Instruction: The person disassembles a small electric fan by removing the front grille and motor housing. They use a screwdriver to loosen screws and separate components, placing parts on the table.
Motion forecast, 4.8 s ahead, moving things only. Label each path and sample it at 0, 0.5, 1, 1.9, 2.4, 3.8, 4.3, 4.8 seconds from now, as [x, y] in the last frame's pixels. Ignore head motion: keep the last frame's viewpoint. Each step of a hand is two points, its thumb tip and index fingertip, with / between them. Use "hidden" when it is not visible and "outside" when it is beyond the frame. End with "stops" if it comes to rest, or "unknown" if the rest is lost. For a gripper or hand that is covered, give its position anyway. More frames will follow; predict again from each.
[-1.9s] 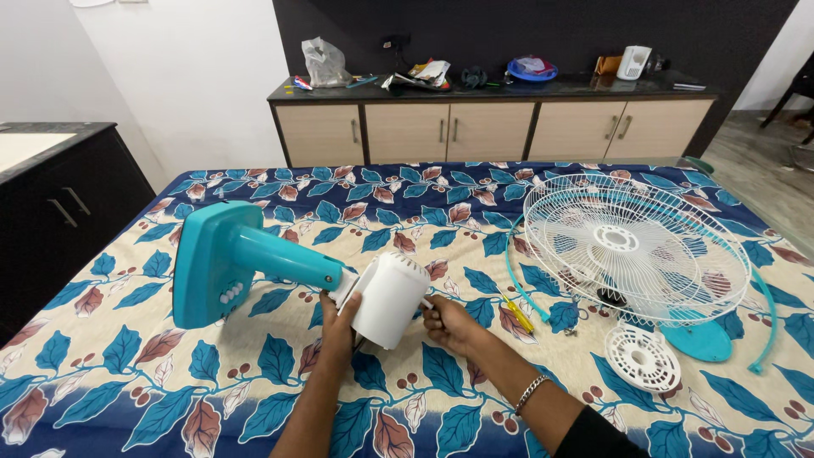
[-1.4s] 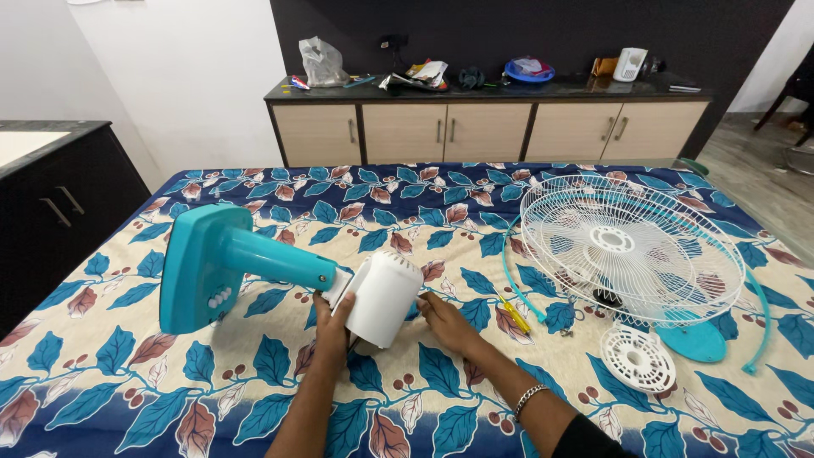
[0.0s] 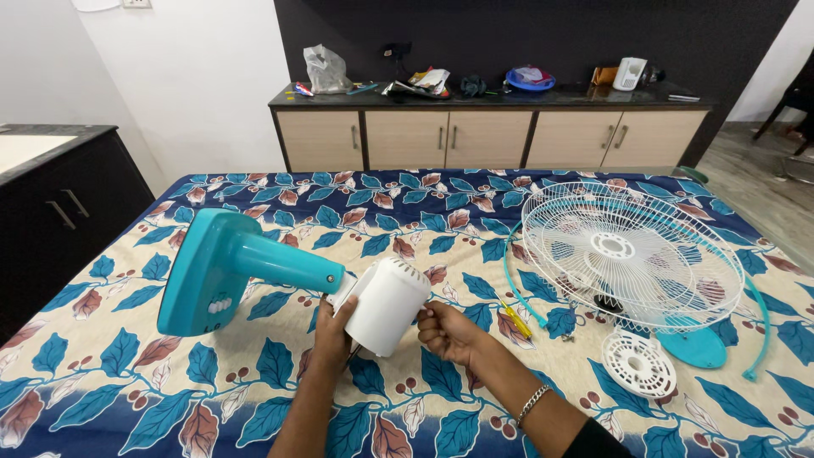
right hand: [423, 304]/[434, 315] [425, 303]/[430, 320] [417, 312]/[424, 300] [426, 305]/[433, 318] [420, 317]/[431, 311] [419, 322]/[428, 314] [422, 317]/[421, 329] [424, 311]/[425, 330]

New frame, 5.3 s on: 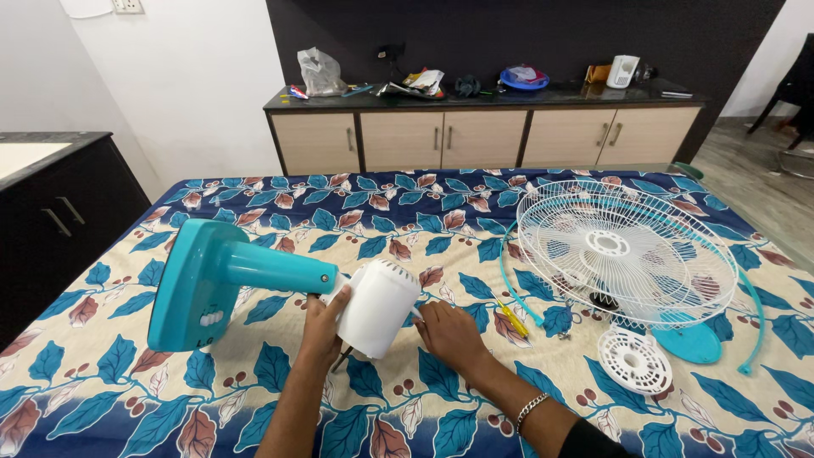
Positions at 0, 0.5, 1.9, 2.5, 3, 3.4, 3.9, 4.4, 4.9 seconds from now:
left hand: [346, 290]/[330, 279] [340, 289]/[330, 278] [352, 288]/[334, 282] [357, 287]/[336, 277] [359, 287]/[333, 276] [360, 287]/[335, 275] [365, 286]/[335, 280] [370, 305]/[308, 285] [415, 324]/[385, 265]
right hand: [416, 319]/[424, 312] [419, 310]/[425, 325] [427, 300]/[419, 317] [422, 313]/[423, 306] [422, 313]/[430, 303] [419, 314]/[426, 306] [424, 312]/[426, 312] stops

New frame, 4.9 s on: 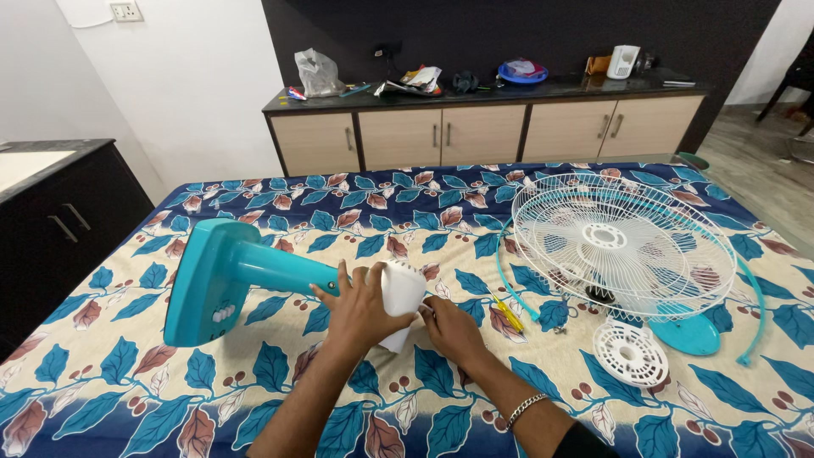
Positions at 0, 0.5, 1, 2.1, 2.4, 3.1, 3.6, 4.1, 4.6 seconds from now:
teal fan body with white motor housing: [295, 274] [291, 283] [293, 272] [291, 286] [289, 291] [283, 285] [279, 292] stops
left hand: [410, 324]/[380, 266] [410, 322]/[378, 262] [404, 308]/[378, 260] [409, 312]/[421, 261] [414, 313]/[408, 276] [335, 367]/[370, 270] [331, 354]/[365, 282] stops

